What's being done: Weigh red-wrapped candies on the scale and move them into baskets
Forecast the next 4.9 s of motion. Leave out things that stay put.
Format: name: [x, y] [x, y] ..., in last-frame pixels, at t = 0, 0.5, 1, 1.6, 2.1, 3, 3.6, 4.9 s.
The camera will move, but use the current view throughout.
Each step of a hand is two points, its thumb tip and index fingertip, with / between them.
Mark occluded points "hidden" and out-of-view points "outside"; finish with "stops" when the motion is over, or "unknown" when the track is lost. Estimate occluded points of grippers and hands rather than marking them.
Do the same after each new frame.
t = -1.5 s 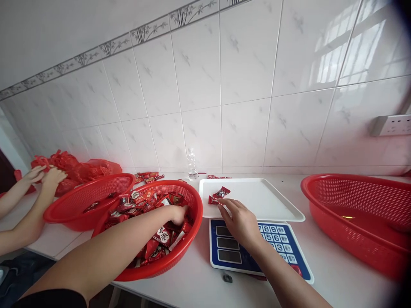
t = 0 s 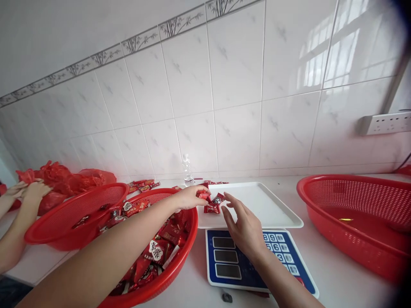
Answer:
left hand: [207, 204]/[211, 195] [202, 194]/[199, 192] [172, 230]/[165, 233] [189, 233]/[190, 228] [185, 237]/[189, 230] [208, 192]/[206, 185] [180, 196]/[180, 194] [183, 222]/[178, 217]
right hand: [224, 206]/[222, 194] [225, 206]/[221, 195] [223, 208]/[221, 195] [224, 210]/[229, 188] [224, 210]/[224, 190] [229, 205]/[229, 188] [244, 205]/[266, 188] [228, 210]/[223, 193]

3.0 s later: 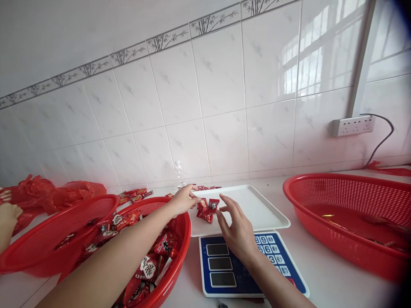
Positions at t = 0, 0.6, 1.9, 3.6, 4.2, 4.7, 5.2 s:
bunch of small red candies: [207, 210] [207, 210] [207, 210] [207, 210] [207, 210] [207, 210] [198, 209]
left hand: [200, 199]/[198, 192] [173, 204]/[172, 203] [177, 233]/[172, 227] [226, 208]/[221, 205] [210, 306]/[215, 282] [235, 303]/[239, 300] [227, 285]/[230, 294]
right hand: [220, 212]/[219, 194] [233, 210]/[250, 194] [219, 216]/[214, 200] [230, 206]/[225, 195] [219, 215]/[215, 204] [214, 211]/[213, 205] [189, 215]/[194, 197]

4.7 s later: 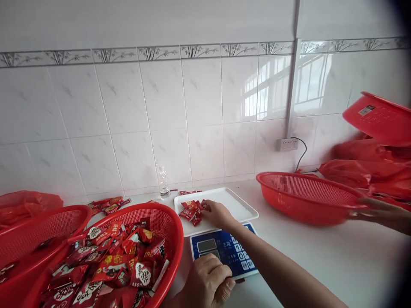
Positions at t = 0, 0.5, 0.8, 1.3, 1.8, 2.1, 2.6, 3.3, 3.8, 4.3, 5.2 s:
bunch of small red candies: [193, 211] [188, 211] [186, 210] [188, 207] [188, 207] [211, 186] [275, 188] [302, 209] stops
left hand: [232, 281]/[233, 281] [224, 270]/[224, 279] [222, 268]/[224, 278] [220, 264]/[220, 276] [218, 261]/[218, 274] [218, 260]/[218, 273] [220, 260]/[219, 274] [210, 252]/[214, 263] [210, 257]/[210, 262] [210, 258]/[206, 269] [214, 255]/[217, 265]
right hand: [203, 212]/[201, 207] [181, 218]/[183, 201] [180, 219]/[182, 208] [185, 212]/[189, 209] [187, 212]/[188, 207] [208, 189]/[211, 187] [269, 187]/[275, 188] [179, 214]/[176, 202] [147, 252]/[153, 249] [149, 268]/[152, 260] [168, 200]/[169, 198]

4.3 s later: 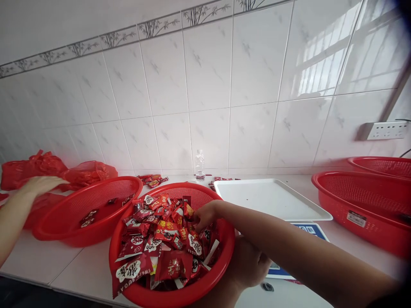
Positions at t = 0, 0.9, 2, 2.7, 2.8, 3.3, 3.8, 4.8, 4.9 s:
bunch of red snack packets: hidden [224, 185] [245, 197] [245, 197] [245, 197] [245, 197] [242, 197] [238, 196] [240, 201]
red and white candy packet: [211, 252] [211, 252] [211, 252] [211, 252] [211, 252] [213, 251] [220, 208] [235, 184] [233, 190]
left hand: [270, 248]/[263, 257] [276, 246]/[277, 257] [277, 245]/[281, 246] [277, 245]/[279, 258] [278, 246]/[279, 257] [277, 247]/[277, 255] [278, 246]/[279, 256] [278, 245]/[277, 259] [277, 245]/[276, 258]
right hand: [197, 239]/[199, 233] [215, 181]/[214, 179] [209, 222]/[201, 211] [241, 188]/[239, 180] [243, 190]/[242, 184] [220, 248]/[208, 239] [228, 194]/[225, 198] [229, 192]/[228, 180] [228, 194]/[227, 184]

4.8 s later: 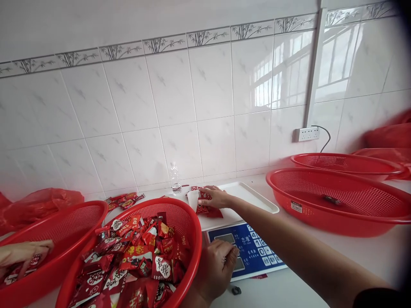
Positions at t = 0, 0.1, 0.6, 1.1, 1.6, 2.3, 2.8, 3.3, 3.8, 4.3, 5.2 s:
bunch of red snack packets: [207, 205] [210, 210] [212, 210] [212, 210] [212, 210] [212, 210] [218, 211] [224, 207] [173, 182] [75, 215] hidden
left hand: [236, 248]/[238, 262] [235, 248]/[237, 261] [236, 248]/[238, 263] [193, 230]/[203, 233] [169, 250]/[175, 249] [200, 202]/[198, 203] [233, 214]/[224, 194] [232, 206]/[224, 201] [175, 176]/[174, 171] [80, 216]/[82, 213] [224, 200]/[228, 194]
right hand: [197, 204]/[199, 191] [197, 205]/[199, 195] [218, 201]/[215, 193] [237, 214]/[231, 212] [241, 211]/[234, 210] [242, 207]/[235, 205] [243, 205]/[235, 204] [242, 206]/[235, 205] [242, 205]/[237, 205] [240, 208]/[235, 206] [250, 199]/[242, 199]

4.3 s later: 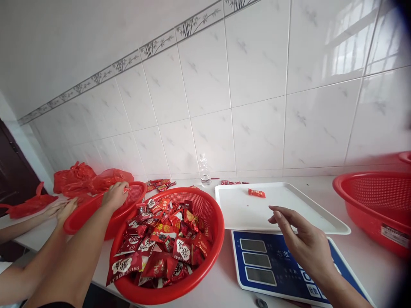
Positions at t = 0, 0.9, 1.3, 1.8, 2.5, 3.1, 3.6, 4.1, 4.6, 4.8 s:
small orange-red candy: [257, 193] [264, 193] [184, 169] hidden hidden hidden hidden hidden hidden hidden
red and yellow snack packet: hidden hidden hidden hidden [199, 208] [245, 203] stops
left hand: [128, 191]/[129, 189] [257, 200]/[264, 194] [181, 175]/[186, 170] unknown
right hand: [275, 214]/[270, 210] [293, 206]/[281, 204] [288, 208]/[278, 205] [277, 210]/[271, 209] [281, 210]/[273, 208] [282, 210]/[274, 208] [279, 211]/[271, 210] stops

